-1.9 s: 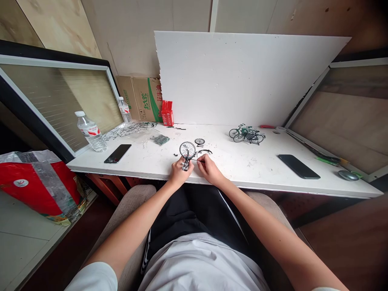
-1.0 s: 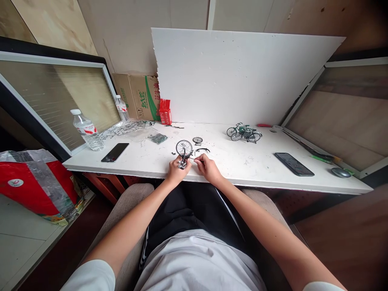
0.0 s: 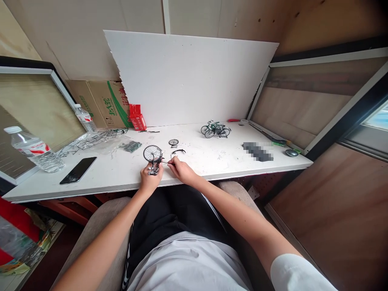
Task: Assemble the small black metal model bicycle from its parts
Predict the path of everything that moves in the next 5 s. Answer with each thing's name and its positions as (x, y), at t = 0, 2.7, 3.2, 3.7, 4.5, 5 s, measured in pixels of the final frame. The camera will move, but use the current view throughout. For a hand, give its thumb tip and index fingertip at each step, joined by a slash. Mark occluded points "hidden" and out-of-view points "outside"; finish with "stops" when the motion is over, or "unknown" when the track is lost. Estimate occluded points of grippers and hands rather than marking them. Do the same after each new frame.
partly assembled black model bicycle: (153, 161) (150, 162) (144, 159) (143, 157) (144, 158) (138, 159)
small thin screwdriver: (168, 162) (168, 163) (190, 149) (181, 151) (181, 146) (174, 150)
left hand: (161, 164)/(161, 161) (163, 166)/(159, 160) (158, 161)/(154, 158) (156, 161)/(154, 157) (156, 162)/(155, 157) (152, 160)/(151, 157)
right hand: (169, 166)/(170, 166) (169, 165)/(170, 166) (184, 154)/(187, 155) (180, 156)/(179, 153) (181, 153)/(181, 151) (173, 158)/(174, 156)

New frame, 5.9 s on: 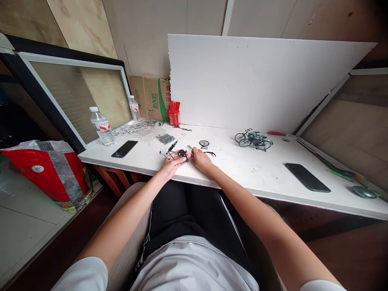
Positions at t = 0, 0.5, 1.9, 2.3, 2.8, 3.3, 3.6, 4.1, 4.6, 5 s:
partly assembled black model bicycle: (175, 153) (176, 153) (182, 155) stops
left hand: (186, 158)/(185, 152) (187, 158)/(186, 152) (191, 166)/(190, 158) (189, 166)/(190, 161) stops

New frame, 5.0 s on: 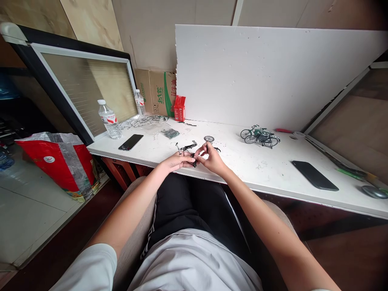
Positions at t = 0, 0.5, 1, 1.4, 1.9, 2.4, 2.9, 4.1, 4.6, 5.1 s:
small thin screwdriver: (206, 146) (206, 145) (207, 147) (207, 148) (208, 148) (208, 147) (209, 147) (214, 142) (205, 145) (201, 151)
right hand: (195, 156)/(205, 152) (195, 155)/(204, 152) (196, 155)/(206, 152) (195, 155)/(206, 153) (195, 156)/(205, 152) (196, 155)/(207, 152) (195, 156)/(207, 151) (215, 140)/(211, 150) (204, 146)/(202, 143) (200, 150)/(198, 152)

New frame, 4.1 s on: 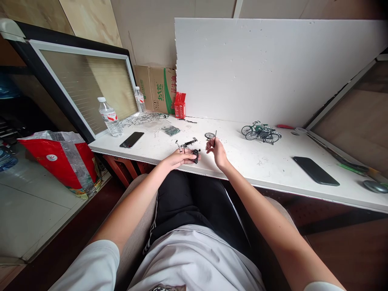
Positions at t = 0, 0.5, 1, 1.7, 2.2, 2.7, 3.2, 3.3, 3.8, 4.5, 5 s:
small thin screwdriver: (215, 138) (206, 141) (202, 147) (202, 147) (202, 147) (202, 146) (202, 147) (202, 147) (203, 149) stops
left hand: (197, 157)/(199, 155) (196, 153)/(197, 151) (195, 153)/(197, 149) (195, 154)/(197, 149) (195, 154)/(197, 150) (196, 154)/(197, 150) (197, 155)/(197, 151) (198, 156)/(197, 151) (199, 155)/(195, 149) stops
right hand: (215, 136)/(211, 146) (205, 142)/(202, 140) (201, 146)/(199, 148) (200, 146)/(199, 149) (200, 146)/(199, 149) (200, 146)/(200, 149) (199, 147)/(199, 150) (199, 148)/(199, 150) (202, 150)/(198, 151) (199, 151)/(199, 152) (202, 152)/(203, 151)

